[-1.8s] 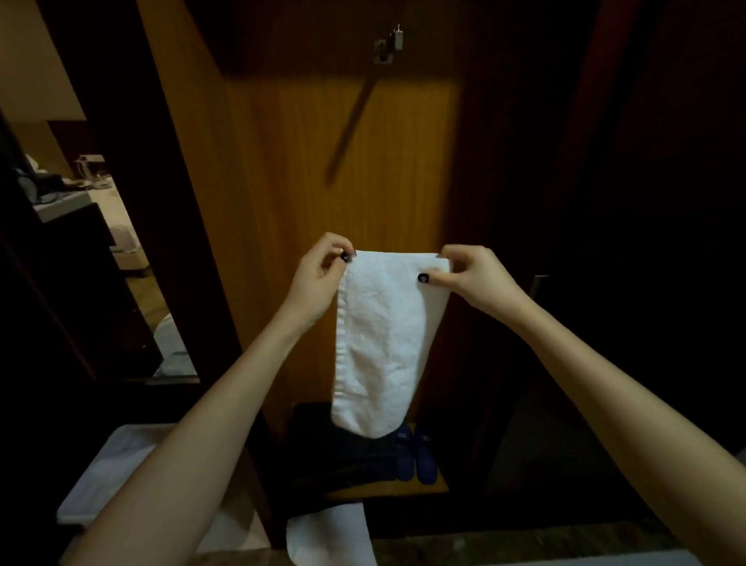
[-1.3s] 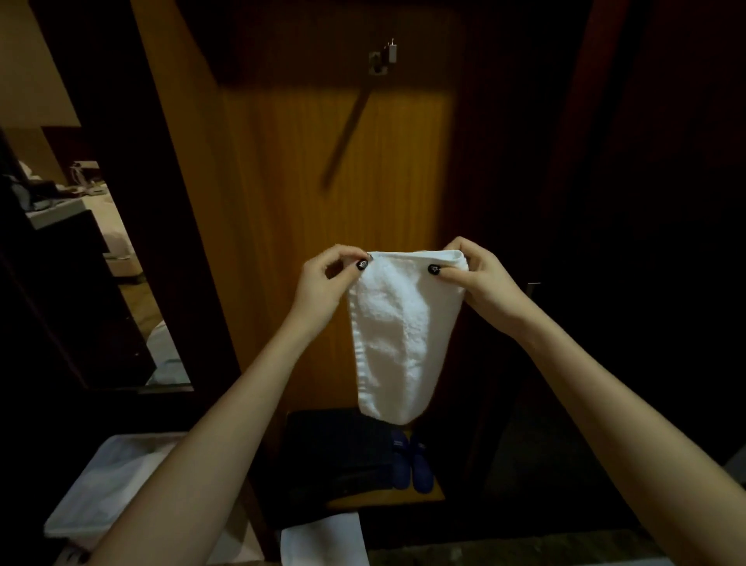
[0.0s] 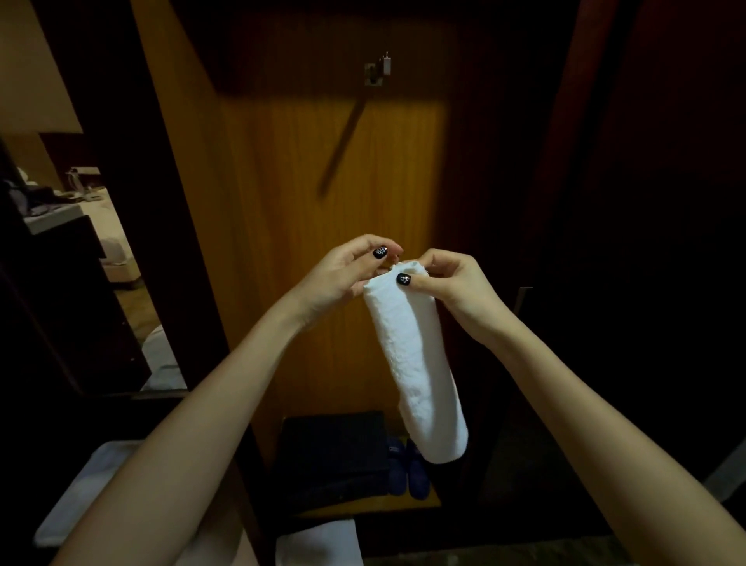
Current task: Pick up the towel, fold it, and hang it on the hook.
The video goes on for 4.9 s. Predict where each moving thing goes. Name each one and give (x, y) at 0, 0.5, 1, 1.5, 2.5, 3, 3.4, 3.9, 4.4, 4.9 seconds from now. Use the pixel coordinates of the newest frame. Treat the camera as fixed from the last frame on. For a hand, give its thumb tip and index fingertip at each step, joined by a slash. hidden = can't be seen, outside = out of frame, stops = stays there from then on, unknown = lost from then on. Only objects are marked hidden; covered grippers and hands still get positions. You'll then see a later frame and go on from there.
white towel with red flower: (417, 359) (401, 331) (385, 355) (398, 353) (422, 311) (402, 264) (409, 259) (412, 239) (409, 249) (374, 263)
left hand: (388, 253)/(404, 253) (379, 277)/(373, 267) (370, 267)/(372, 257) (383, 251)/(371, 219) (396, 258)/(413, 240) (362, 211)/(367, 190) (361, 221)/(362, 200) (359, 208)/(360, 186) (352, 213)/(346, 194) (339, 179)/(373, 186)
right hand: (397, 280)/(408, 282) (399, 272)/(410, 275) (397, 276)/(399, 270) (403, 255)/(412, 261) (417, 286)/(430, 295) (443, 329)/(441, 321) (482, 304)/(482, 286) (498, 280)/(494, 287) (480, 272)/(492, 265) (407, 288)/(394, 283)

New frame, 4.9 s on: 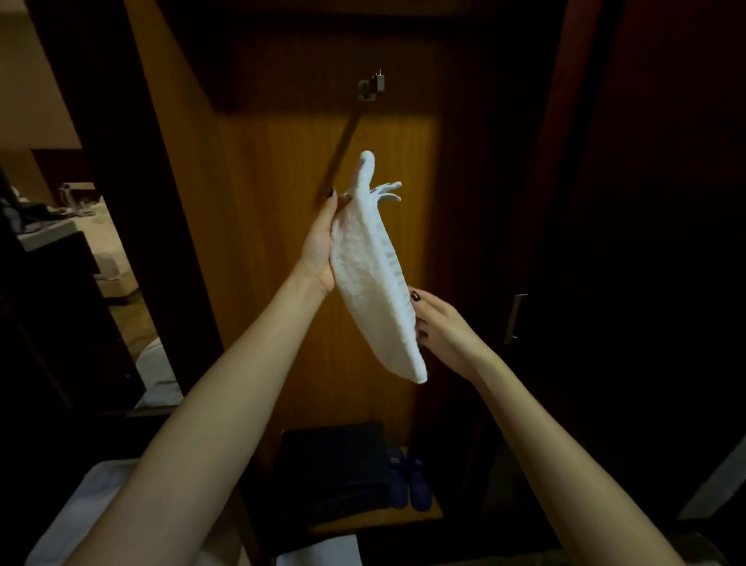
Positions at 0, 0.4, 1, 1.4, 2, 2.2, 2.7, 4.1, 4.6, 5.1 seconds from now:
white towel with red flower: (373, 274) (372, 294) (376, 297) (386, 285) (386, 285) (382, 283) (394, 274) (371, 62) (367, 95) (365, 109)
left hand: (337, 193)/(371, 200) (320, 202)/(336, 202) (305, 223)/(328, 226) (342, 228)/(340, 219) (352, 239)/(341, 232) (351, 231)/(339, 227) (346, 248)/(330, 217) (308, 56)/(307, 47) (323, 110)/(324, 104) (345, 126)/(346, 137)
right hand: (406, 298)/(392, 293) (407, 313)/(411, 317) (432, 308)/(437, 323) (439, 308)/(457, 322) (454, 310)/(438, 317) (429, 308)/(443, 339) (473, 304)/(476, 307) (428, 47)/(429, 42) (406, 115)/(403, 112) (387, 127)/(383, 126)

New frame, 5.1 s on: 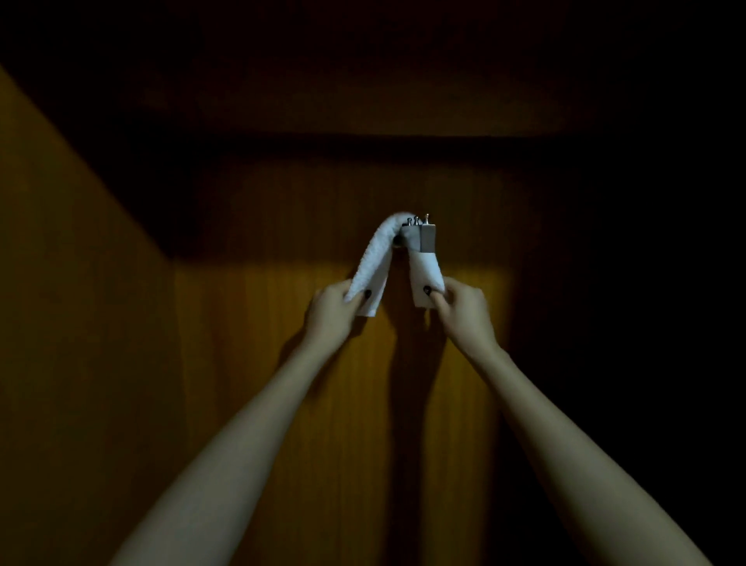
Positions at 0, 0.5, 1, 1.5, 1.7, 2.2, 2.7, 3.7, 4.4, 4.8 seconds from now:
white towel with red flower: (396, 251) (401, 284) stops
left hand: (362, 288)/(363, 302) (384, 323)/(365, 294) outside outside outside outside outside outside outside outside
right hand: (431, 291)/(425, 287) (431, 363)/(438, 336) outside outside outside outside outside outside outside outside

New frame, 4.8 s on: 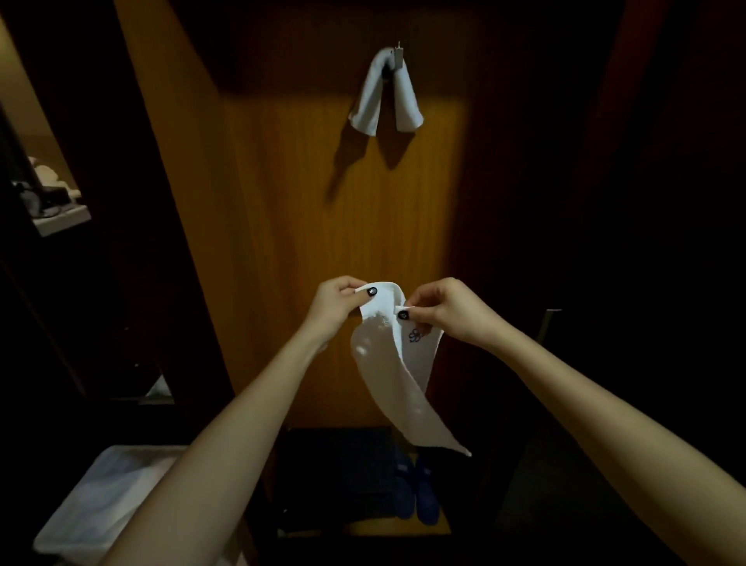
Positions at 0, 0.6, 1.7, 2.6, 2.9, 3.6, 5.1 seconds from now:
white towel with blue flower: (399, 362) (390, 335) (402, 277) (400, 275) (395, 305) (429, 322) (399, 306)
left hand: (372, 292)/(371, 290) (373, 279)/(379, 265) (352, 246)/(358, 247) (367, 268)/(374, 249) (383, 267)/(383, 243) (389, 279)/(388, 281) (400, 259)/(392, 231)
right hand: (398, 311)/(403, 317) (376, 267)/(383, 270) (419, 257)/(429, 263) (439, 230)/(443, 231) (451, 228)/(455, 235) (440, 252)/(444, 258) (401, 249)/(410, 254)

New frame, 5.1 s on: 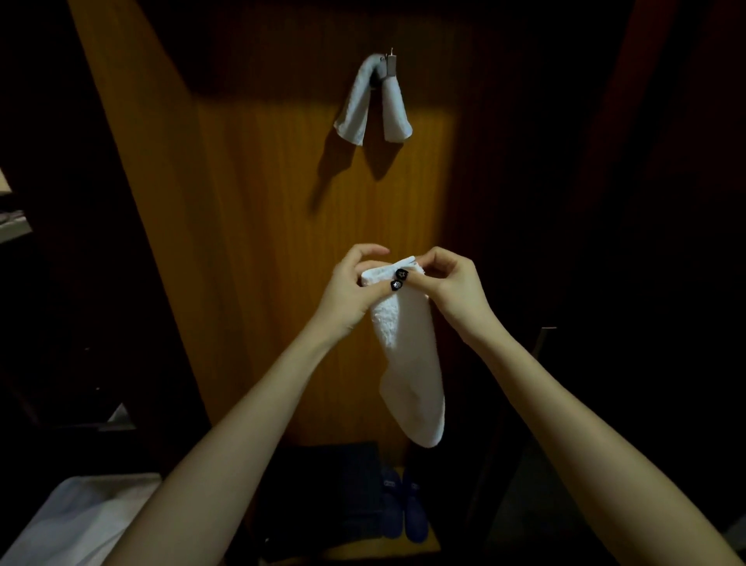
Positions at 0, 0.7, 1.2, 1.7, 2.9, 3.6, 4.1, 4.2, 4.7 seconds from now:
white towel with blue flower: (409, 350) (400, 352) (398, 343) (411, 318) (434, 339) (426, 277) (408, 289) (412, 288) (454, 304)
left hand: (398, 284)/(389, 254) (399, 258)/(404, 266) (410, 259)/(415, 257) (408, 367)/(377, 330) (428, 256)/(423, 252) (406, 197)/(388, 193) (372, 218)/(370, 224) (371, 216)/(372, 223) (370, 277)/(371, 236)
right hand: (399, 273)/(410, 279) (416, 245)/(422, 260) (418, 260)/(422, 254) (433, 255)/(444, 257) (448, 276)/(452, 268) (438, 320)/(439, 331) (458, 366)/(462, 383) (465, 362)/(472, 385) (551, 324)/(548, 300)

